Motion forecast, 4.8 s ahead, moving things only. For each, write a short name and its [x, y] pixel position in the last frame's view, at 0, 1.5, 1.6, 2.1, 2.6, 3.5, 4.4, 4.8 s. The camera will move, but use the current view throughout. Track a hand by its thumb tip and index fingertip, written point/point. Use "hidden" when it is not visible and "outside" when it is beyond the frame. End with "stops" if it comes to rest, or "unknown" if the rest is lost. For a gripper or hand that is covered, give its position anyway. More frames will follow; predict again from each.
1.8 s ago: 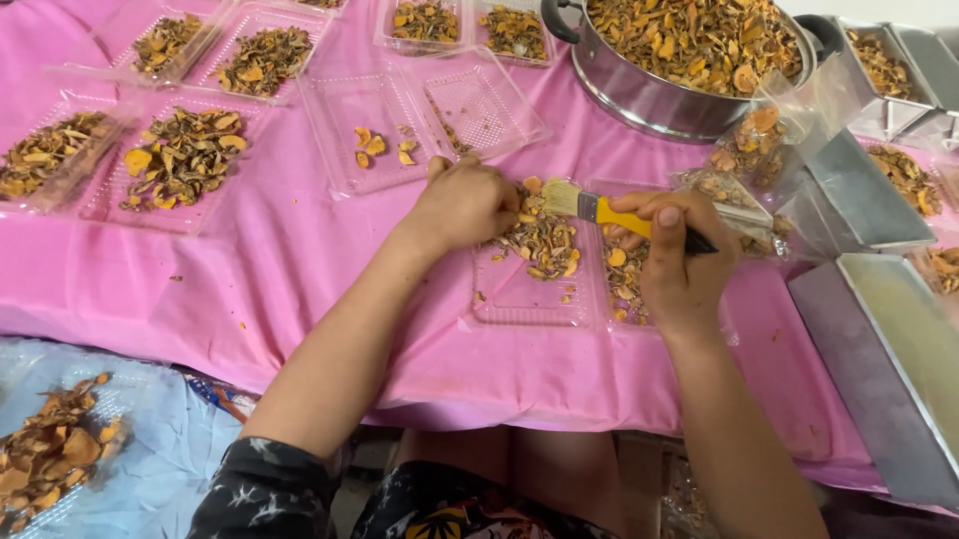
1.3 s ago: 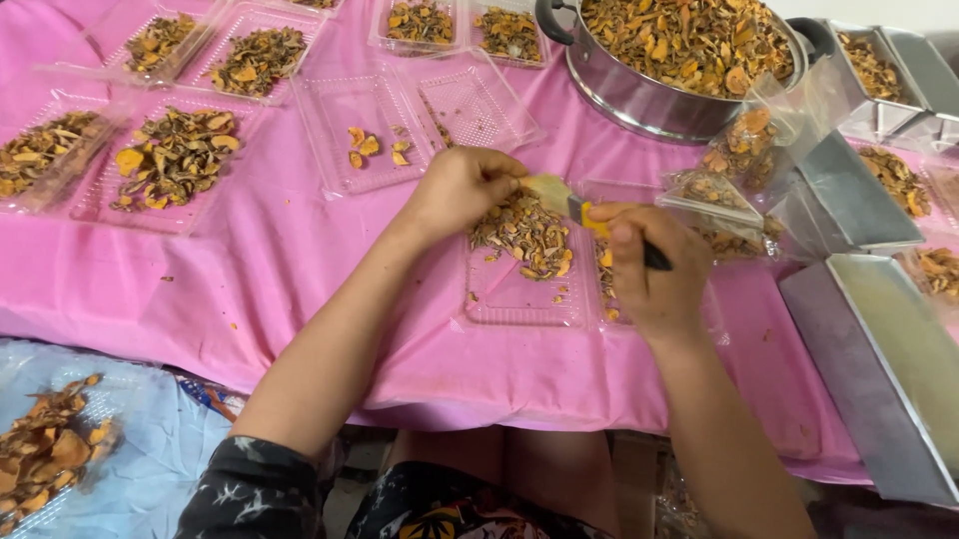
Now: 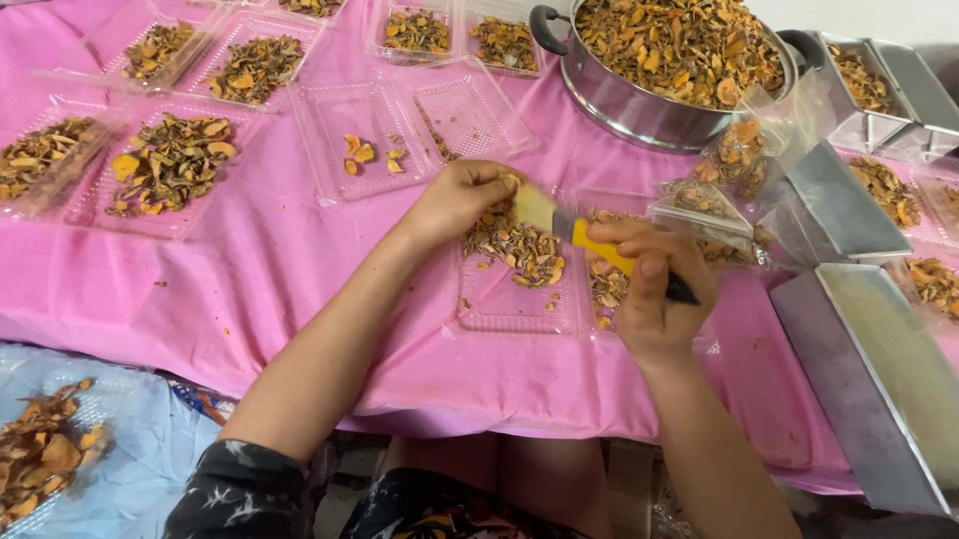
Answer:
yellow-handled paintbrush: [596, 243] [589, 228] [581, 228] [599, 235] [608, 226] [583, 230] [597, 235] [601, 231]
dried turmeric slice: [511, 181] [524, 193] [524, 200] [481, 142] hidden hidden hidden hidden
left hand: [512, 191]/[528, 179] [520, 198]/[524, 194] [521, 199]/[528, 193] [471, 143]/[486, 153] [495, 182]/[503, 176] [523, 192]/[534, 181] [489, 225]/[492, 204] [510, 217]/[517, 204]
right hand: [646, 254]/[615, 251] [627, 250]/[609, 244] [612, 244]/[600, 247] [644, 238]/[618, 240] [651, 228]/[628, 234] [605, 249]/[596, 250] [638, 236]/[616, 243] [648, 240]/[623, 242]

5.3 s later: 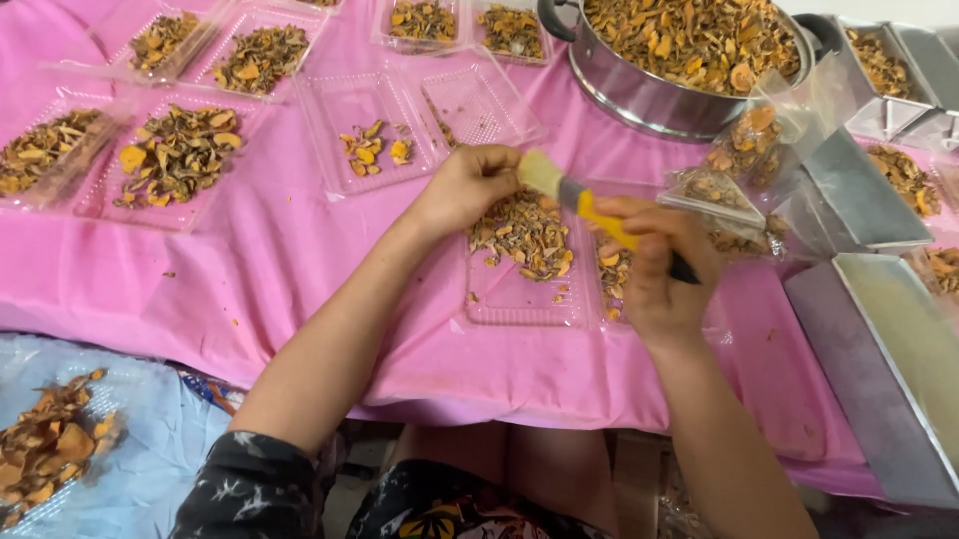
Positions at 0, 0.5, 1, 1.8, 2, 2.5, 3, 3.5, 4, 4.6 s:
yellow-handled paintbrush: [601, 214] [601, 228] [608, 224] [619, 227] [613, 227] [626, 212] [601, 243] [615, 217] [629, 215] [630, 211]
dried turmeric slice: hidden hidden [515, 191] [431, 109] hidden hidden hidden hidden hidden hidden
left hand: [521, 185]/[536, 166] [460, 189]/[458, 166] [512, 196]/[520, 192] [419, 130]/[423, 123] [440, 165]/[439, 151] [526, 205]/[530, 202] [522, 168]/[539, 171] [398, 123]/[404, 133] [499, 210]/[496, 204] [530, 191]/[539, 188]
right hand: [637, 235]/[613, 234] [637, 226]/[616, 236] [654, 227]/[626, 233] [688, 218]/[647, 224] [686, 223]/[648, 232] [695, 230]/[652, 229] [685, 228]/[644, 237] [684, 212]/[643, 217] [717, 212]/[669, 217] [691, 228]/[654, 223]

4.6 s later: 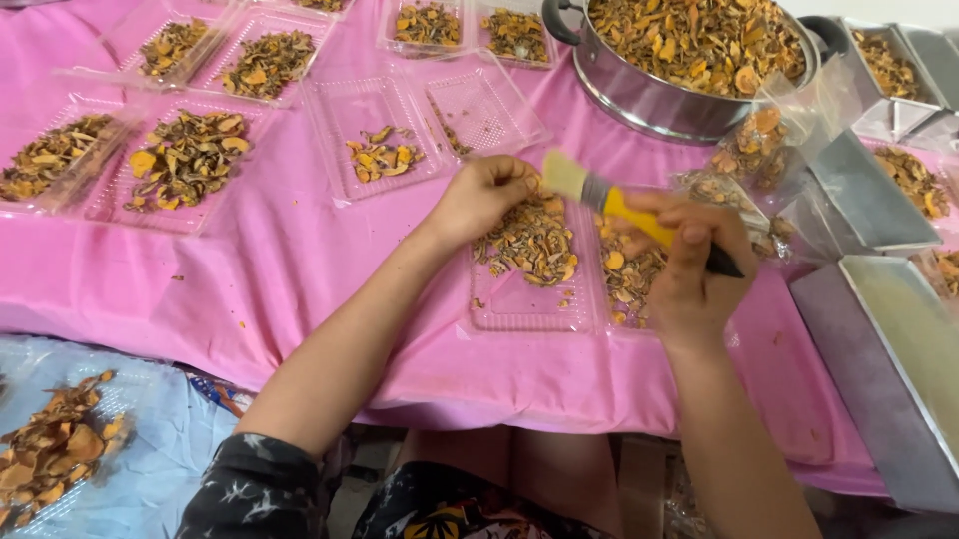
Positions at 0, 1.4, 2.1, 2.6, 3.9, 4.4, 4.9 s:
yellow-handled paintbrush: [632, 211] [634, 210] [636, 211] [649, 210] [629, 219] [638, 215] [619, 235]
dried turmeric slice: hidden hidden [547, 206] [537, 158] hidden [373, 139] [373, 139]
left hand: [534, 192]/[542, 189] [539, 258]/[539, 238] [541, 221]/[541, 213] [538, 176]/[544, 183] [406, 147]/[400, 129] [539, 240]/[546, 226] [531, 192]/[538, 155]
right hand: [694, 228]/[657, 223] [695, 202]/[662, 215] [701, 204]/[666, 216] [724, 227]/[674, 224] [696, 210]/[660, 221] [707, 207]/[670, 218] [691, 224]/[653, 230]

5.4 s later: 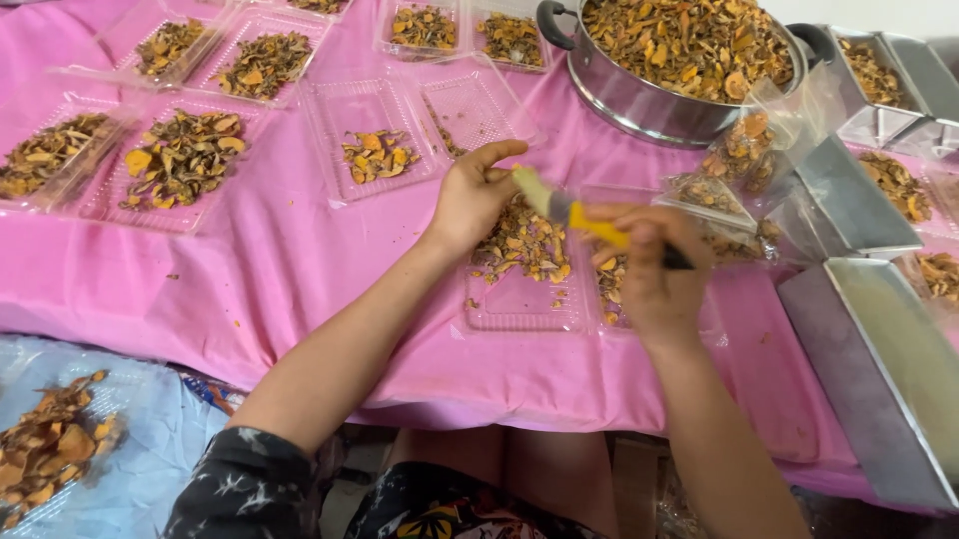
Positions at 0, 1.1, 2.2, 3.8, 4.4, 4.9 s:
yellow-handled paintbrush: [595, 225] [580, 249] [622, 216] hidden hidden hidden
long dried turmeric slice: [517, 169] [512, 170] [276, 156] stops
left hand: [524, 181]/[525, 149] [522, 178]/[532, 152] [502, 398]/[538, 382] [504, 274]/[494, 226] [489, 232]/[481, 195] [471, 206]/[461, 178]
right hand: [647, 228]/[622, 233] [627, 235]/[602, 249] [658, 222]/[632, 221] unknown

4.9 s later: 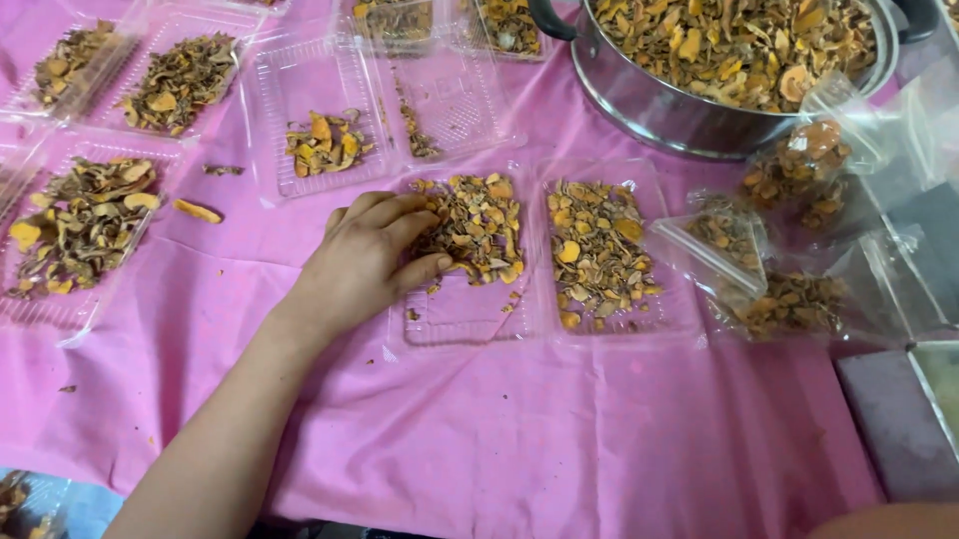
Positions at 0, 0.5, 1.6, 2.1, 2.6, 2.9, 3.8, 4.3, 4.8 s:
yellow-handled paintbrush: hidden [727, 244] hidden hidden [859, 211] [656, 166] [660, 182] [736, 169] [767, 158]
clear clamshell container with a few dried slices: [384, 108] [384, 108] [384, 108] [384, 108] [384, 108] [384, 108] [384, 108] [373, 111] [364, 90]
small zip bag of dried slices: [719, 241] [723, 204] [770, 206] stops
left hand: [446, 263]/[436, 220] [444, 274]/[438, 225] [450, 260]/[455, 209] [447, 239]/[451, 194] [482, 222]/[476, 228] [487, 205]/[482, 218] [327, 135]/[316, 138] [380, 199]/[379, 195] [417, 163]/[424, 164]
right hand: [780, 258]/[813, 260] [738, 249]/[755, 228] unknown

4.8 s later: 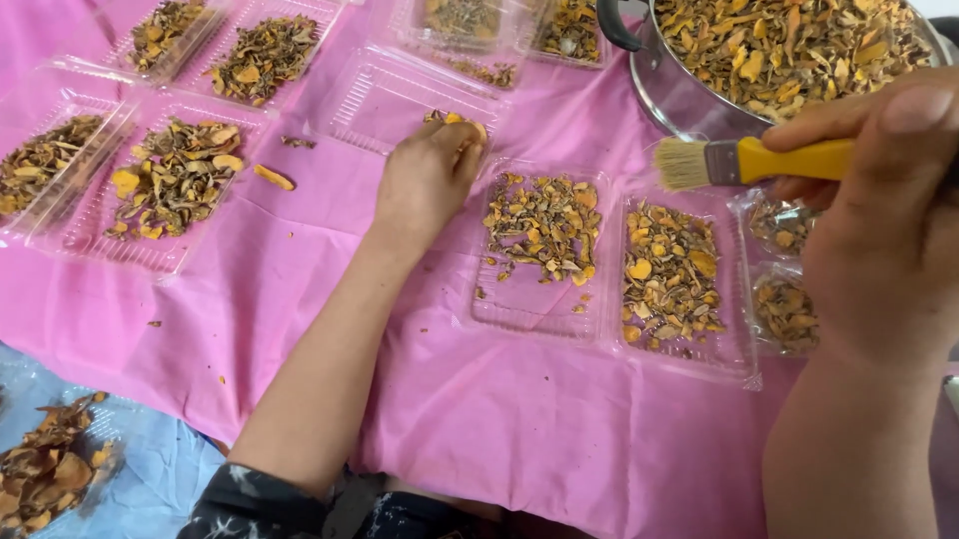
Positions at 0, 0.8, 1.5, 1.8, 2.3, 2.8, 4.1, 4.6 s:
yellow-handled paintbrush: [794, 160] [809, 164] [597, 202] [617, 174] [652, 182] [671, 167] [730, 158] [757, 158]
clear clamshell container with a few dried slices: [437, 78] [418, 84] stops
dried turmeric slice: hidden hidden [527, 164] [531, 164] [530, 160] [446, 100] hidden hidden
left hand: [469, 150]/[474, 152] [574, 280]/[563, 226] [519, 170]/[534, 165] [523, 171]/[535, 160] [517, 167]/[529, 155] [441, 114]/[452, 101] [581, 244]/[562, 245] [580, 247]/[560, 247]
right hand: [919, 105]/[809, 134] [947, 105]/[827, 133] [652, 146]/[626, 158] [655, 161]/[640, 158] [700, 154]/[660, 157] [717, 139]/[690, 140] [805, 113]/[770, 127] [835, 110]/[811, 118]

